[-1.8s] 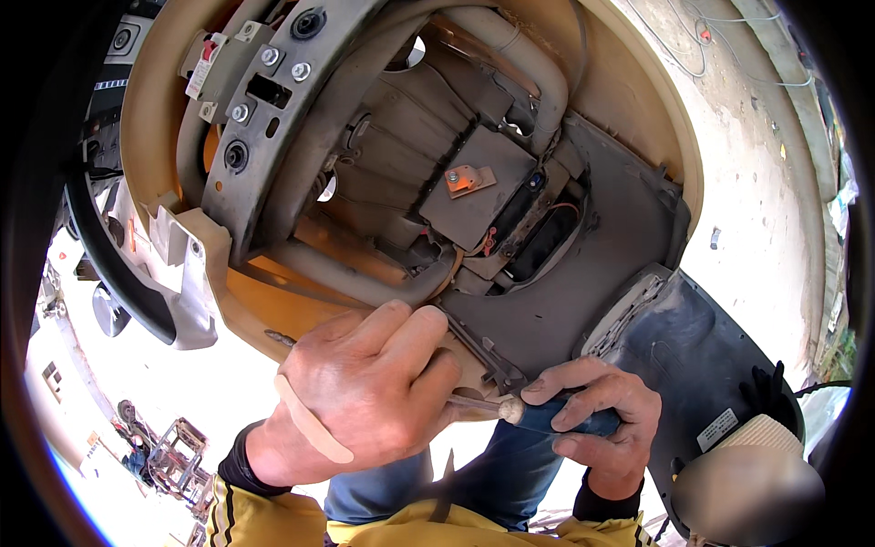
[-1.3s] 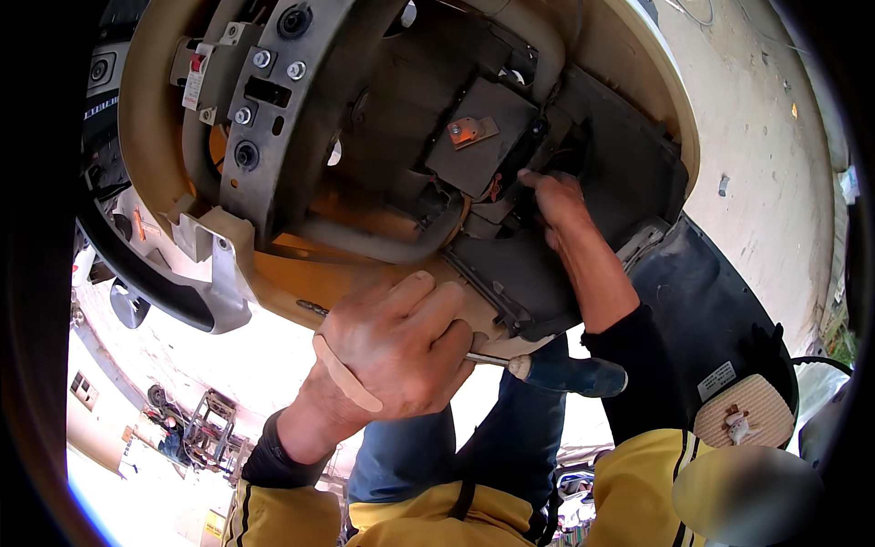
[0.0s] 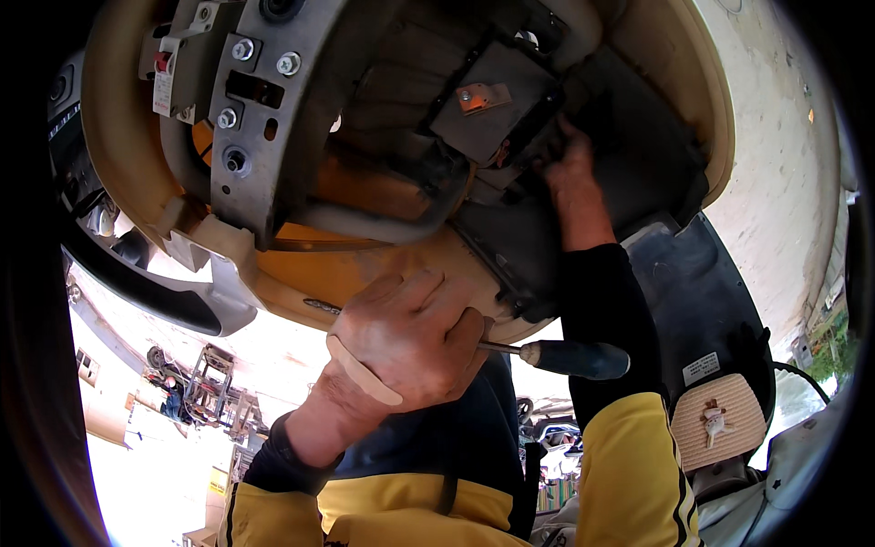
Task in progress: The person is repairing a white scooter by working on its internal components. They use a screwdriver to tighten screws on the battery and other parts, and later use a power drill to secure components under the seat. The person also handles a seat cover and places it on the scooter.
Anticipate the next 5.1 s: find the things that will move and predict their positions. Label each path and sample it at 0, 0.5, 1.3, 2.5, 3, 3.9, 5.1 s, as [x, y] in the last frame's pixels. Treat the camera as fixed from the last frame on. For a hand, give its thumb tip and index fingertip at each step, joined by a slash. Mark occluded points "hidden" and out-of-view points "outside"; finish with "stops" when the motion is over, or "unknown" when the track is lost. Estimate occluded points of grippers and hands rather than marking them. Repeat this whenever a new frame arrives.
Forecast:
long screwdriver with dark blue handle: [495, 347] [496, 341] [494, 341] [494, 342] [494, 343] [497, 338] [505, 173]
left hand: [464, 337]/[451, 328] [457, 341]/[446, 326] [469, 323]/[449, 328] [469, 329]/[449, 330] [468, 332]/[450, 331] [469, 332]/[450, 328] [488, 174]/[478, 170]
right hand: [557, 110]/[550, 118] [539, 147]/[550, 122] [546, 138]/[561, 138] [526, 159]/[524, 158] [523, 163]/[522, 159] [527, 125]/[579, 114] [532, 143]/[519, 113]

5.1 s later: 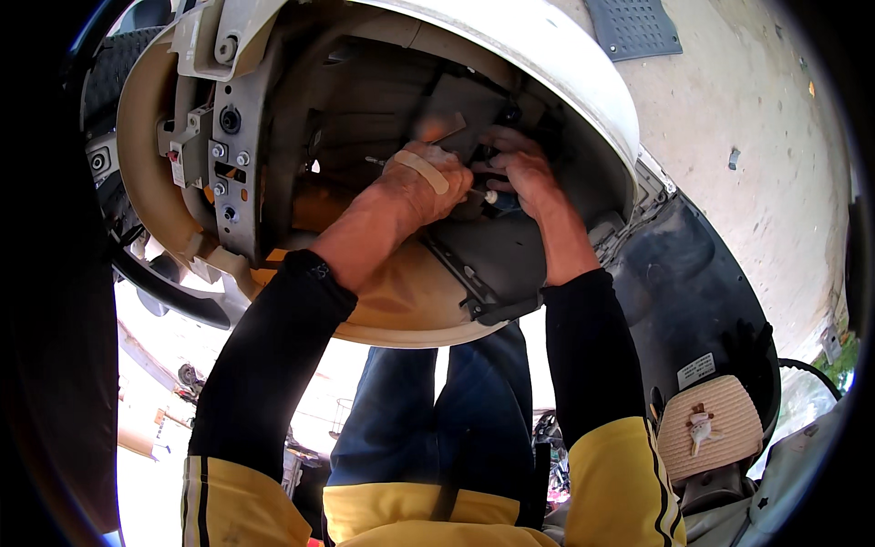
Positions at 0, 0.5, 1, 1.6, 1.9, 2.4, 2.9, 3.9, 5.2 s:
long screwdriver with dark blue handle: [473, 191] [476, 200] [479, 192] [471, 200] [501, 237] [548, 207] [529, 162] [517, 194] [511, 156]
left hand: [452, 195]/[444, 192] [475, 170]/[470, 168] [480, 160]/[476, 160] [475, 150]/[478, 141] [479, 146]/[479, 141] [479, 157]/[483, 157] [491, 154]/[479, 158] [507, 140]/[506, 139] [486, 147]/[491, 150]
right hand: [498, 162]/[487, 134] [495, 174]/[489, 141] [489, 187]/[495, 143] [478, 214]/[486, 195] [503, 260]/[513, 244] [525, 215]/[524, 228] [516, 170]/[520, 175] [523, 173]/[514, 169] [493, 147]/[494, 145]

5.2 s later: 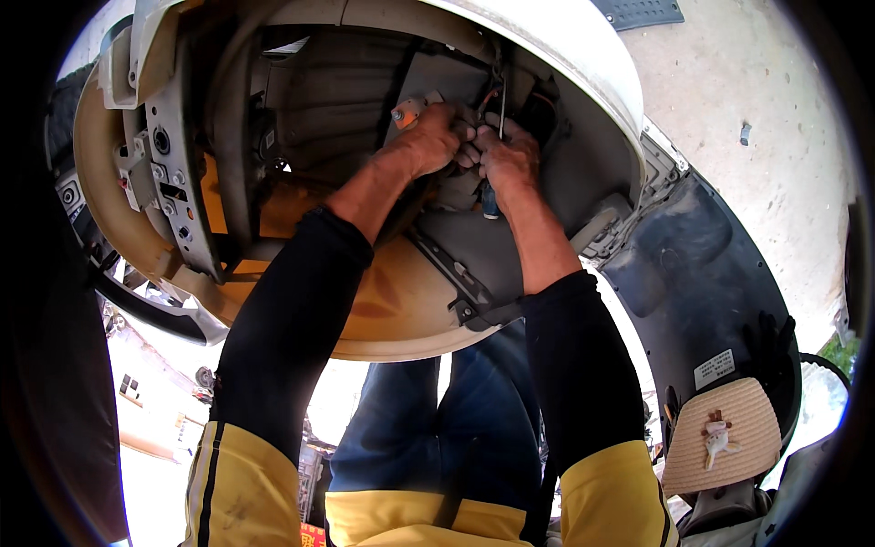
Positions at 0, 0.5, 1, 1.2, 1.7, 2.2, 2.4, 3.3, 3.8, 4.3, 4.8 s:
long screwdriver with dark blue handle: [500, 137] [498, 135] [499, 139] [495, 139] [496, 142] [494, 144] [493, 143] [546, 178] [554, 182] [558, 164] [564, 174]
left hand: [470, 129]/[477, 132] [461, 126]/[460, 127] [466, 129]/[471, 123] [468, 132]/[467, 128] [467, 129]/[470, 127] [465, 129]/[465, 127] [469, 119]/[466, 121] [482, 132]/[485, 127] [484, 118]/[479, 110] [483, 128]/[486, 109] [485, 108]/[485, 109]
right hand: [479, 128]/[481, 126] [475, 126]/[476, 124] [477, 136]/[482, 133] [474, 139]/[479, 135] [473, 141]/[481, 135] [476, 138]/[484, 133] [476, 136]/[483, 131] [555, 227]/[569, 190] [564, 237]/[585, 202] [547, 216]/[563, 178] [555, 219]/[571, 185]

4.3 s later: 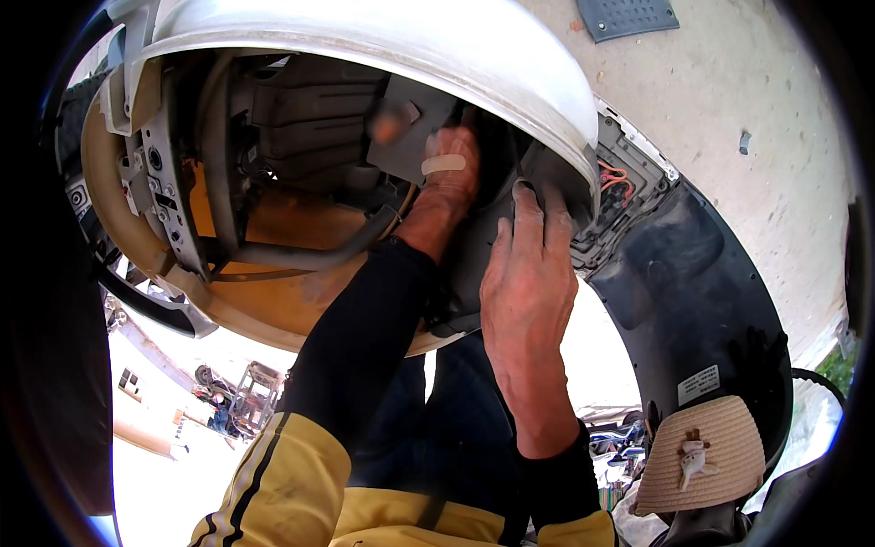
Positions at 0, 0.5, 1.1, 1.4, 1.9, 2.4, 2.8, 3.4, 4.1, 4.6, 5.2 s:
long screwdriver with dark blue handle: [520, 175] [525, 184] [512, 174] [509, 170] [509, 164] [513, 162] [495, 159] [476, 159] [487, 155] [481, 157] [510, 156]
left hand: [466, 139]/[470, 120] [468, 119]/[469, 120] [468, 108]/[464, 102] [470, 114]/[467, 106] [473, 111]/[472, 105] [479, 113]/[477, 107] [481, 115]/[478, 113] [493, 128]/[485, 110] [493, 127]/[486, 110] [489, 124]/[480, 105] [482, 124]/[481, 109]
right hand: [509, 226]/[524, 189] [516, 230]/[531, 196] [520, 220]/[531, 192] [520, 218]/[529, 187] [524, 216]/[522, 181] [534, 214]/[538, 178] [520, 206]/[516, 174] [505, 204]/[496, 174] [514, 200]/[506, 169] [505, 198]/[508, 160] [536, 194]/[554, 170]

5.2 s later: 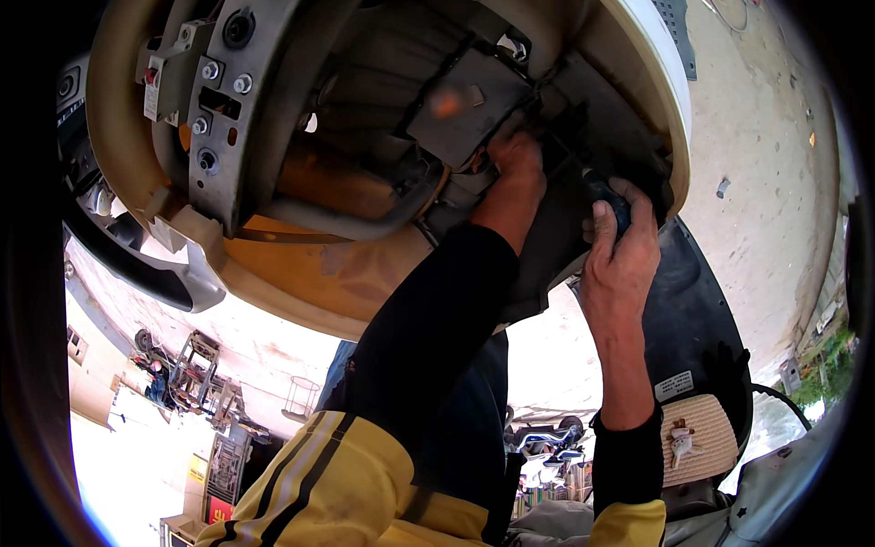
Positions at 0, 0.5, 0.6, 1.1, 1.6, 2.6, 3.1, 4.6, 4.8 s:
long screwdriver with dark blue handle: [581, 167] [578, 176] [576, 175] [573, 180] [561, 165] [562, 169] [575, 174] [576, 175] [574, 161]
left hand: [520, 124]/[520, 110] [523, 122]/[520, 110] [525, 121]/[519, 110] [520, 118]/[517, 112] [521, 125]/[513, 113] [557, 132]/[566, 143] [563, 141]/[572, 145] [563, 133]/[579, 142] [552, 132]/[569, 141]
right hand: [599, 206]/[614, 189] [595, 221]/[605, 202] [593, 225]/[605, 202] [593, 237]/[596, 202] [571, 209]/[587, 179] [575, 189]/[594, 167] [573, 199]/[588, 171] [572, 175]/[578, 163] [568, 181]/[575, 147]

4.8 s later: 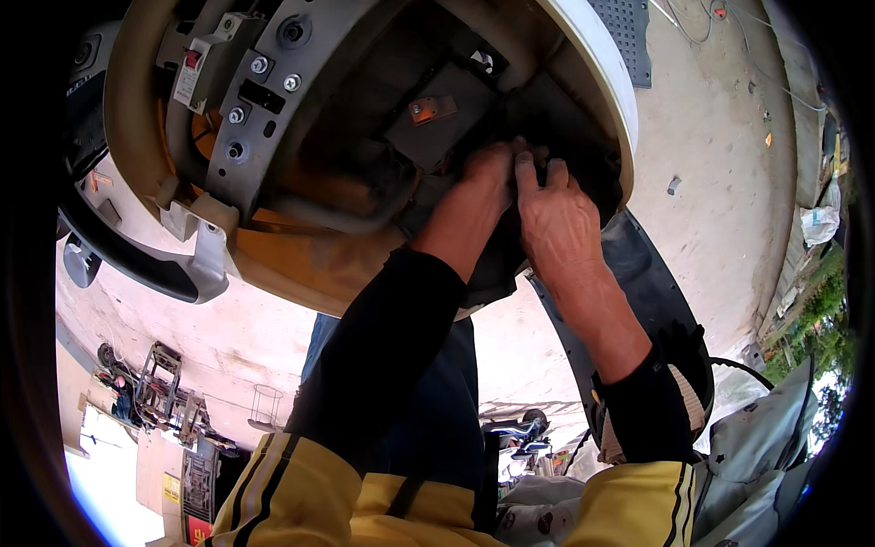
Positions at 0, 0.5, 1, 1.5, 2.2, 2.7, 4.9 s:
long screwdriver with dark blue handle: [536, 164] [515, 166] [521, 172] [477, 180] [358, 207] outside hidden
left hand: [514, 138]/[528, 146] [513, 137]/[526, 143] [526, 144]/[545, 161] [527, 145]/[532, 162] [375, 275]/[371, 283] [229, 76]/[223, 39] unknown
right hand: [530, 181]/[537, 152] [524, 182]/[530, 148] [521, 186]/[525, 161] [517, 174]/[507, 170] [444, 349]/[455, 296] [436, 390]/[444, 370] [641, 546]/[660, 546]

